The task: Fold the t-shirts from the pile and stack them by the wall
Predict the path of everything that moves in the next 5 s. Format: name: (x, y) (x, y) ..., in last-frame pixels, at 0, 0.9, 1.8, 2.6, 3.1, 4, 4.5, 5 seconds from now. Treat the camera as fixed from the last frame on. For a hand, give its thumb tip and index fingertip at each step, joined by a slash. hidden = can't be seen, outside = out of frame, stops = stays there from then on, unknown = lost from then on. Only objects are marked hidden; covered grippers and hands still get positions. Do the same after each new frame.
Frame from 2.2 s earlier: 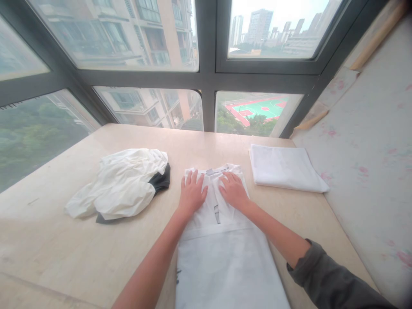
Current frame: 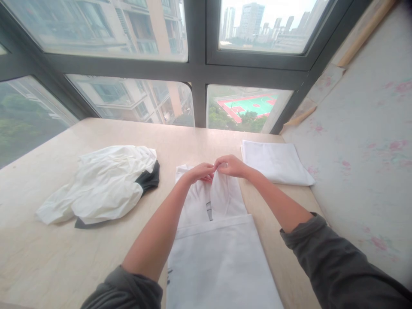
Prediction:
white t-shirt with black print: (216, 230) (215, 228) (215, 229) (215, 231) (214, 231) (214, 243) (216, 255) (217, 261)
left hand: (218, 174)/(218, 176) (223, 172)/(221, 173) (209, 176)/(203, 179) (211, 192)/(207, 180) (202, 183)/(195, 170) unknown
right hand: (222, 170)/(215, 173) (222, 172)/(213, 176) (220, 165)/(216, 163) (217, 180)/(215, 171) (209, 183)/(212, 169) outside/(254, 300) outside (295, 285)/(291, 256)

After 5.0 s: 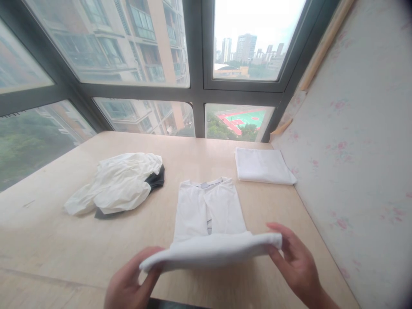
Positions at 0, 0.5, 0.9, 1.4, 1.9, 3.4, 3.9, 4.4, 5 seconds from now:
white t-shirt with black print: (210, 233) (207, 206) (207, 204) (208, 203) (216, 237) (221, 240) (221, 240) (240, 220) (263, 160)
right hand: (267, 247)/(265, 227) (232, 184)/(231, 174) (231, 185)/(229, 175) (213, 202)/(211, 191) (223, 233)/(218, 217) (254, 240)/(253, 240) (261, 250)/(257, 243) (278, 222)/(271, 216) (291, 161)/(289, 158)

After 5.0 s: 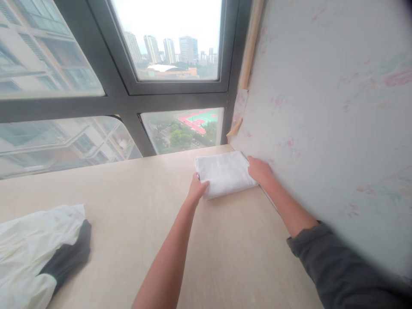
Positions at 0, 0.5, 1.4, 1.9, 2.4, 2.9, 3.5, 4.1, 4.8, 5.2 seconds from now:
cream "Stay Active" t-shirt: (29, 253) (29, 253) outside hidden outside outside hidden hidden hidden hidden
left hand: (208, 180)/(197, 170) (207, 187)/(201, 174) outside unknown
right hand: (252, 165)/(250, 161) (237, 169)/(236, 163) (212, 260)/(204, 255) (212, 260)/(205, 257) unknown

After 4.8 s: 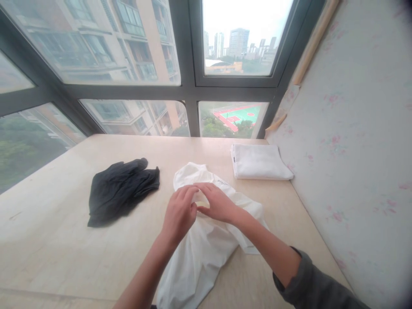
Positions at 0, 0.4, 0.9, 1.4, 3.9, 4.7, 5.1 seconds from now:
cream "Stay Active" t-shirt: (206, 236) (204, 233) (204, 223) (195, 233) (198, 176) (204, 209) (205, 211)
left hand: (189, 202)/(198, 191) (223, 214)/(222, 207) (238, 227)/(234, 218) (161, 188)/(158, 174) (113, 69)/(105, 82) (172, 152)/(171, 155) (170, 162)/(169, 156)
right hand: (200, 206)/(193, 189) (196, 186)/(188, 181) (218, 157)/(207, 156) (245, 149)/(239, 155) (252, 79)/(252, 84) (222, 144)/(223, 146) (221, 147)/(219, 143)

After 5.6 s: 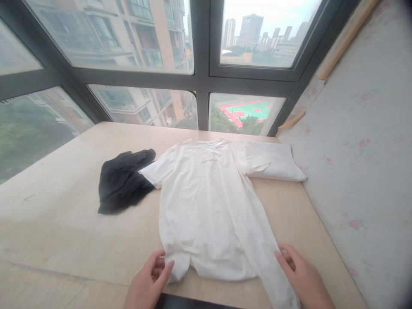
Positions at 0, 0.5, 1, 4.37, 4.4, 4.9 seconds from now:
cream "Stay Active" t-shirt: (209, 206) (206, 203) (207, 194) (206, 118) (206, 140) (213, 209)
left hand: (172, 263)/(167, 257) (147, 244)/(147, 240) (154, 261)/(148, 249) unknown
right hand: (278, 254)/(276, 250) (286, 245)/(275, 234) (292, 248)/(288, 238) outside outside (313, 265)/(305, 254)

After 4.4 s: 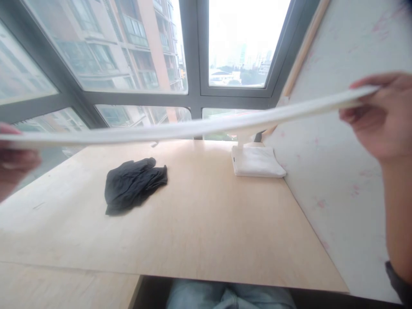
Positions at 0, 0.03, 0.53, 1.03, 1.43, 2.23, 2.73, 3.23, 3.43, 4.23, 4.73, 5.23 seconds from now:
cream "Stay Active" t-shirt: (200, 128) (200, 144) (209, 204) (211, 209) (210, 206) (213, 204) (205, 206) (205, 199) (204, 200) (203, 187) stops
black t-shirt: (132, 184) (132, 184) (132, 184) (132, 184) (133, 182) (118, 186) stops
right hand: (350, 116)/(338, 111) (350, 116)/(338, 111) (289, 237)/(285, 232) (294, 254)/(288, 250) (252, 230)/(248, 220) (190, 266)/(183, 241) (248, 228)/(246, 211) (253, 220)/(250, 211) (260, 176)/(257, 174) (257, 154)/(253, 153) (252, 154)/(251, 154) (251, 155)/(250, 155)

